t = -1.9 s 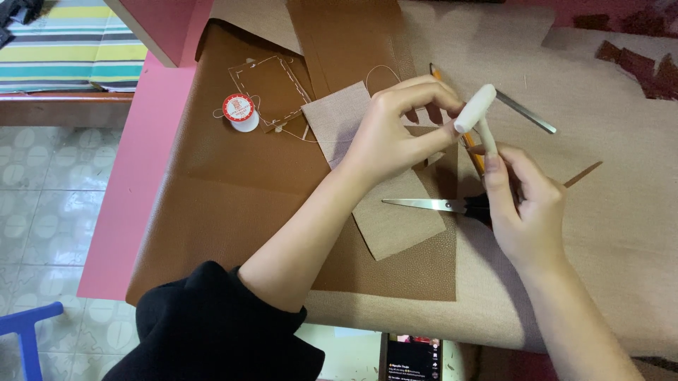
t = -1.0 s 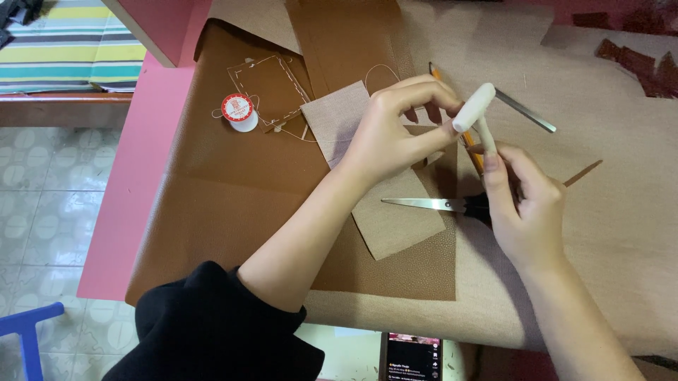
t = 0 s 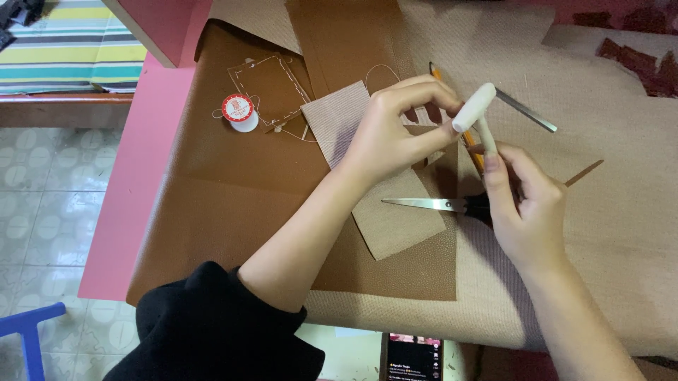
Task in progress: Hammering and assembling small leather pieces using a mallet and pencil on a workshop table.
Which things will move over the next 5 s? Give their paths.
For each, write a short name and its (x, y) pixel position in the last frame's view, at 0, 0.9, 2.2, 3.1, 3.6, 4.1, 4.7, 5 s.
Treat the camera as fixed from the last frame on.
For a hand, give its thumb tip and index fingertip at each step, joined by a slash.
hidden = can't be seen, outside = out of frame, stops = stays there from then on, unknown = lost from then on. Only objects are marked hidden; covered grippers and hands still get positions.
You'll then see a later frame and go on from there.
white mallet: (482, 124) (482, 124) (482, 125) (483, 125) (483, 124) (481, 124) (504, 116) (517, 109)
left hand: (460, 125)/(458, 121) (462, 124)/(458, 122) (460, 127)/(458, 123) (464, 126)/(457, 124) (458, 130)/(468, 112) (458, 128)/(461, 122) (470, 123)/(461, 124) (474, 124)/(465, 130)
right hand: (489, 159)/(480, 155) (490, 160)/(479, 156) (490, 160)/(480, 158) (490, 162)/(482, 157) (491, 161)/(481, 159) (491, 162)/(483, 161) (508, 156)/(490, 148) (515, 153)/(501, 143)

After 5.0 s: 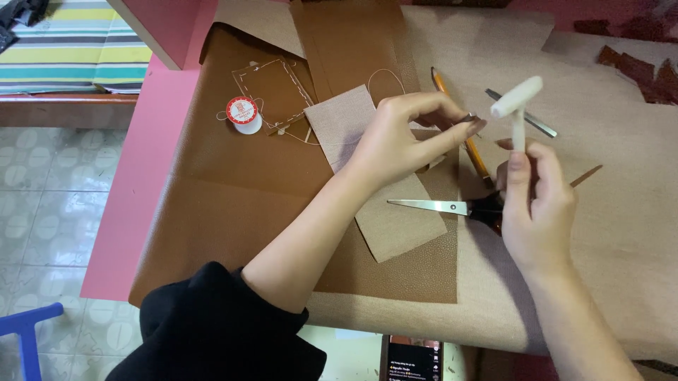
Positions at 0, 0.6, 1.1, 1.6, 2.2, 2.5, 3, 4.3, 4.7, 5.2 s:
white mallet: (518, 114) (517, 62) (551, 134) (531, 155) (513, 121) (531, 107) (541, 101) stops
metal leather punch: (470, 119) (469, 114) (469, 103) (466, 124) (463, 143) (469, 139) (472, 138) stops
left hand: (477, 128)/(468, 134) (479, 126)/(463, 132) (479, 115)/(465, 122) (462, 152)/(458, 148) (428, 156)/(429, 138) (426, 154)/(427, 140) (441, 169)/(432, 162) (432, 162)/(432, 162) (434, 162)/(436, 158) (434, 163)/(436, 158)
right hand: (516, 157)/(503, 147) (521, 87)/(511, 73) (497, 92)/(502, 125) (466, 104)/(459, 114) (474, 97)/(471, 97) (486, 87)/(483, 83) (490, 84)/(487, 81) (500, 79)/(494, 77) stops

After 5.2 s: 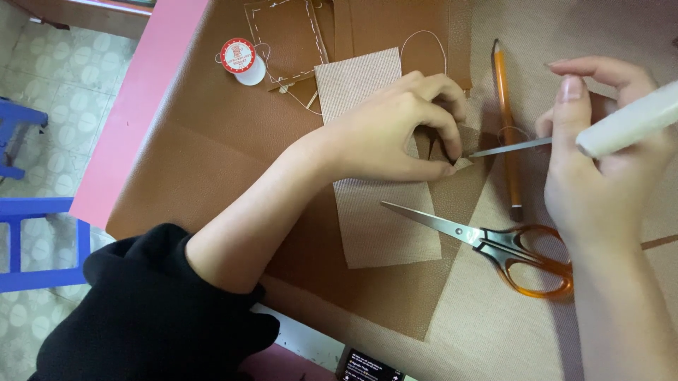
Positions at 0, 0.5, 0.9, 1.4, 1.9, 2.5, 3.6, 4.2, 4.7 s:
white mallet: (629, 123) (628, 130) (622, 132) (618, 130) (606, 119) (580, 126) (545, 146) (592, 149) (566, 145)
metal leather punch: (513, 147) (513, 147) (515, 145) (514, 149) (509, 148) (501, 153) hidden (532, 142) (527, 133)
left hand: (446, 171)/(450, 165) (454, 163)/(451, 166) (450, 161)/(453, 166) (461, 163)/(458, 167) (463, 171)/(459, 162) (461, 173)/(459, 161) (484, 170)/(487, 160) (484, 161)/(489, 152) (483, 161)/(484, 150)
right hand: (571, 77)/(563, 74) (580, 77)/(569, 74) (579, 77)/(569, 70) (578, 77)/(570, 70) (561, 83)/(552, 75) (549, 89)/(538, 80) (530, 98)/(530, 86) (556, 94)/(550, 78) (535, 96)/(533, 84)

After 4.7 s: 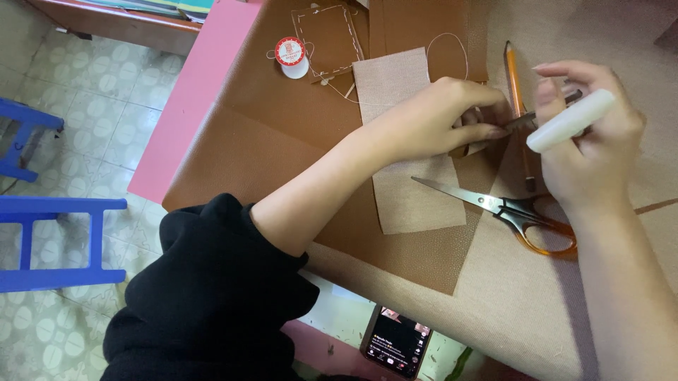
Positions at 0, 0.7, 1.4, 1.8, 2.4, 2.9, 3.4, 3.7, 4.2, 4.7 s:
white mallet: (571, 122) (556, 120) (561, 117) (561, 118) (562, 113) (566, 115) (576, 122) (597, 128) (594, 136) (597, 136)
metal leather punch: (538, 113) (539, 104) (540, 106) (540, 107) (523, 115) (525, 115) (531, 114) (537, 114) (537, 112) (541, 109)
small leather piece: (477, 143) (477, 141) (477, 142) (477, 142) (469, 139) (469, 139) (469, 139) (476, 140) (475, 133) (475, 123)
left hand: (501, 138)/(502, 129) (499, 133)/(495, 123) (501, 133)/(497, 126) (498, 136)/(505, 125) (475, 119)/(478, 108) (460, 114)/(444, 114) (471, 123)/(461, 110) (476, 160)/(462, 143) (468, 135)/(467, 137) (473, 126)/(472, 128)
right hand: (544, 82)/(542, 73) (531, 85)/(535, 79) (533, 84)/(538, 87) (532, 85)/(538, 98) (534, 85)/(543, 102) (538, 86)/(544, 105) (546, 86)/(547, 99) (556, 81)/(552, 98) stops

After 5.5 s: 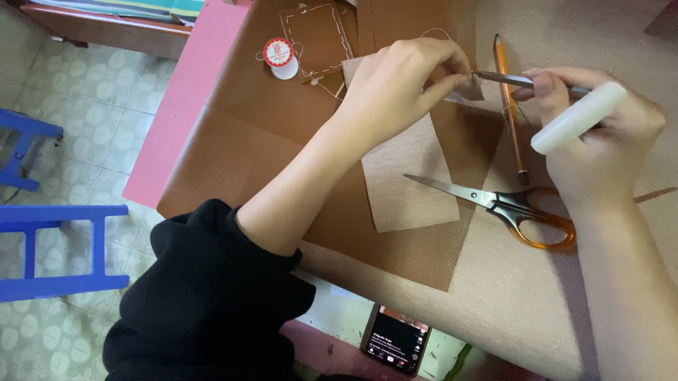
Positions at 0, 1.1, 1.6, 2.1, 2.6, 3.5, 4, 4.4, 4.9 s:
white mallet: (578, 119) (578, 118) (602, 120) (622, 125) (636, 127) (635, 131) (617, 127) (581, 153) (547, 116)
metal leather punch: (529, 84) (528, 79) (537, 73) (547, 71) (558, 71) (557, 70) (552, 68) (538, 78) (549, 70)
small leather piece: (466, 90) (466, 77) (466, 65) (470, 62) (482, 57) (484, 57) (484, 57) (473, 56) (479, 38)
left hand: (461, 80)/(458, 78) (463, 69)/(464, 70) (467, 54)/(470, 52) (471, 49)/(474, 46) (473, 47)/(476, 49) (477, 48)/(479, 47) (477, 50)/(481, 50) (470, 49)/(477, 47) (472, 30)/(483, 22)
right hand: (538, 69)/(535, 76) (541, 72)/(534, 77) (554, 68)/(545, 72) (573, 69)/(558, 71) (584, 66)/(564, 70) (579, 66)/(559, 67) (576, 65)/(555, 66) (560, 78)/(549, 74) (564, 102)/(552, 61)

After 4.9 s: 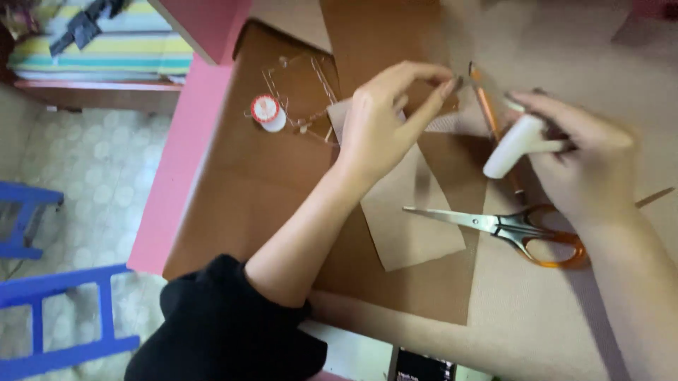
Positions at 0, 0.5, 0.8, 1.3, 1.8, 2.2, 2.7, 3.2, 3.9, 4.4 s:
white mallet: (523, 146) (494, 147) (507, 148) (498, 128) (503, 111) (512, 111) (487, 144) (538, 105) (490, 149) (478, 149)
metal leather punch: (516, 107) (499, 107) (508, 99) (513, 92) hidden hidden hidden hidden (566, 111) (514, 126)
small leather piece: (450, 93) (450, 100) (458, 94) (448, 82) (459, 99) (469, 115) (482, 118) (491, 114) (468, 123) (466, 116)
left hand: (443, 89)/(451, 81) (444, 101)/(449, 94) (443, 93)/(445, 89) (433, 80)/(429, 52) (447, 92)/(439, 56) (461, 115)/(457, 70) (474, 122)/(471, 75) (472, 125)/(472, 84) (474, 127)/(466, 109) (461, 126)/(454, 114)
right hand: (535, 132)/(517, 99) (497, 122)/(503, 110) (508, 113)/(515, 104) (515, 113)/(517, 100) (531, 121)/(523, 117) (545, 106)/(530, 95) (500, 128)/(501, 116) (516, 112)/(517, 97) (489, 145)/(487, 129) (476, 148)/(486, 108)

